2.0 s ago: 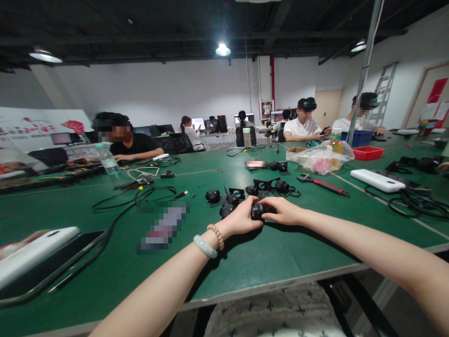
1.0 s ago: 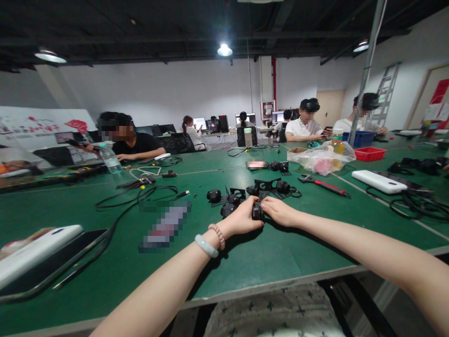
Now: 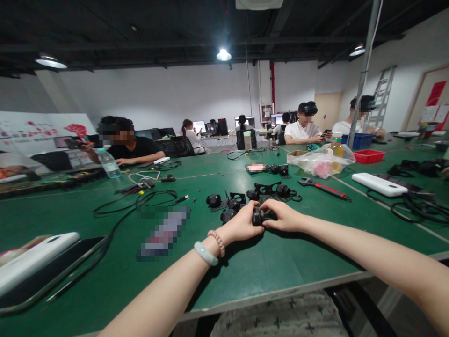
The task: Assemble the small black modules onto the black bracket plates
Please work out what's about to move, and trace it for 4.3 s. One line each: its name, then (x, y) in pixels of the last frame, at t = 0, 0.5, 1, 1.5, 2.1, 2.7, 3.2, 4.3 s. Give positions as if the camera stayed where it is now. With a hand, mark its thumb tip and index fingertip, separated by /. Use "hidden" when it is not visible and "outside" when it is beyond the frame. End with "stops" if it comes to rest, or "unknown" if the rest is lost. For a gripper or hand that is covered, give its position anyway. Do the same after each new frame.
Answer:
right hand: (266, 226)/(261, 213) (264, 219)/(259, 212) (263, 213)/(261, 216) (263, 205)/(261, 211) (264, 212)/(265, 213) (268, 225)/(260, 211) (266, 226)/(259, 212) (264, 217)/(261, 217)

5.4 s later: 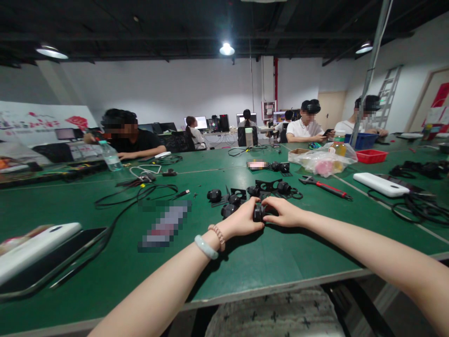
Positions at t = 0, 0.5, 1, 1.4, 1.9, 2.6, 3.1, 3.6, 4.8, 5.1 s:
right hand: (266, 221)/(261, 209) (266, 220)/(261, 210) (266, 220)/(262, 210) (266, 219)/(261, 210) (264, 216)/(262, 213) (264, 215)/(263, 214) (266, 224)/(260, 207) (266, 223)/(260, 208) (264, 218)/(261, 211) (264, 209)/(264, 215)

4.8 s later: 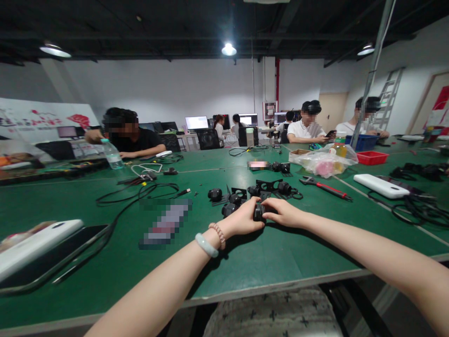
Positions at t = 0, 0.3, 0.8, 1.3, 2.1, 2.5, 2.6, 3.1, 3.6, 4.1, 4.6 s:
right hand: (265, 217)/(261, 210) (264, 208)/(264, 214) (264, 208)/(263, 212) (268, 222)/(261, 208) (267, 221)/(261, 210) (267, 220)/(261, 210) (268, 220)/(261, 210) (267, 220)/(263, 211) (267, 221)/(263, 210) (267, 220)/(261, 209) (266, 215)/(261, 210)

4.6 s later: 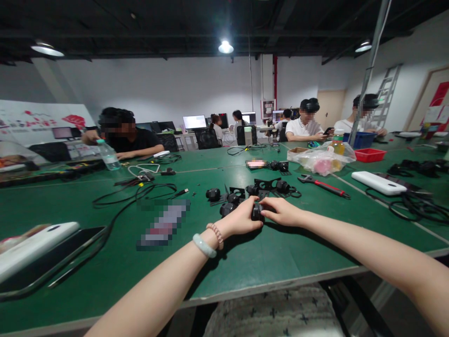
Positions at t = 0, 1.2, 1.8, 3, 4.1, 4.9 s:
right hand: (264, 215)/(259, 210) (263, 220)/(259, 210) (262, 218)/(261, 214) (260, 205)/(261, 211) (265, 220)/(259, 206) (265, 219)/(259, 207)

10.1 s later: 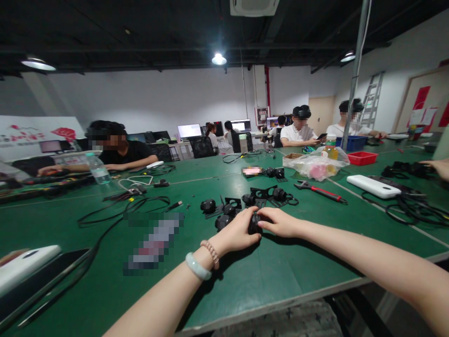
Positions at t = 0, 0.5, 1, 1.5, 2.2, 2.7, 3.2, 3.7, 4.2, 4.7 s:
right hand: (260, 226)/(256, 221) (260, 226)/(256, 221) (260, 226)/(256, 220) (259, 224)/(256, 223) (258, 216)/(253, 218) (257, 211)/(256, 218) (259, 223)/(257, 215) (262, 231)/(256, 218) (261, 229)/(257, 218) (260, 226)/(256, 218)

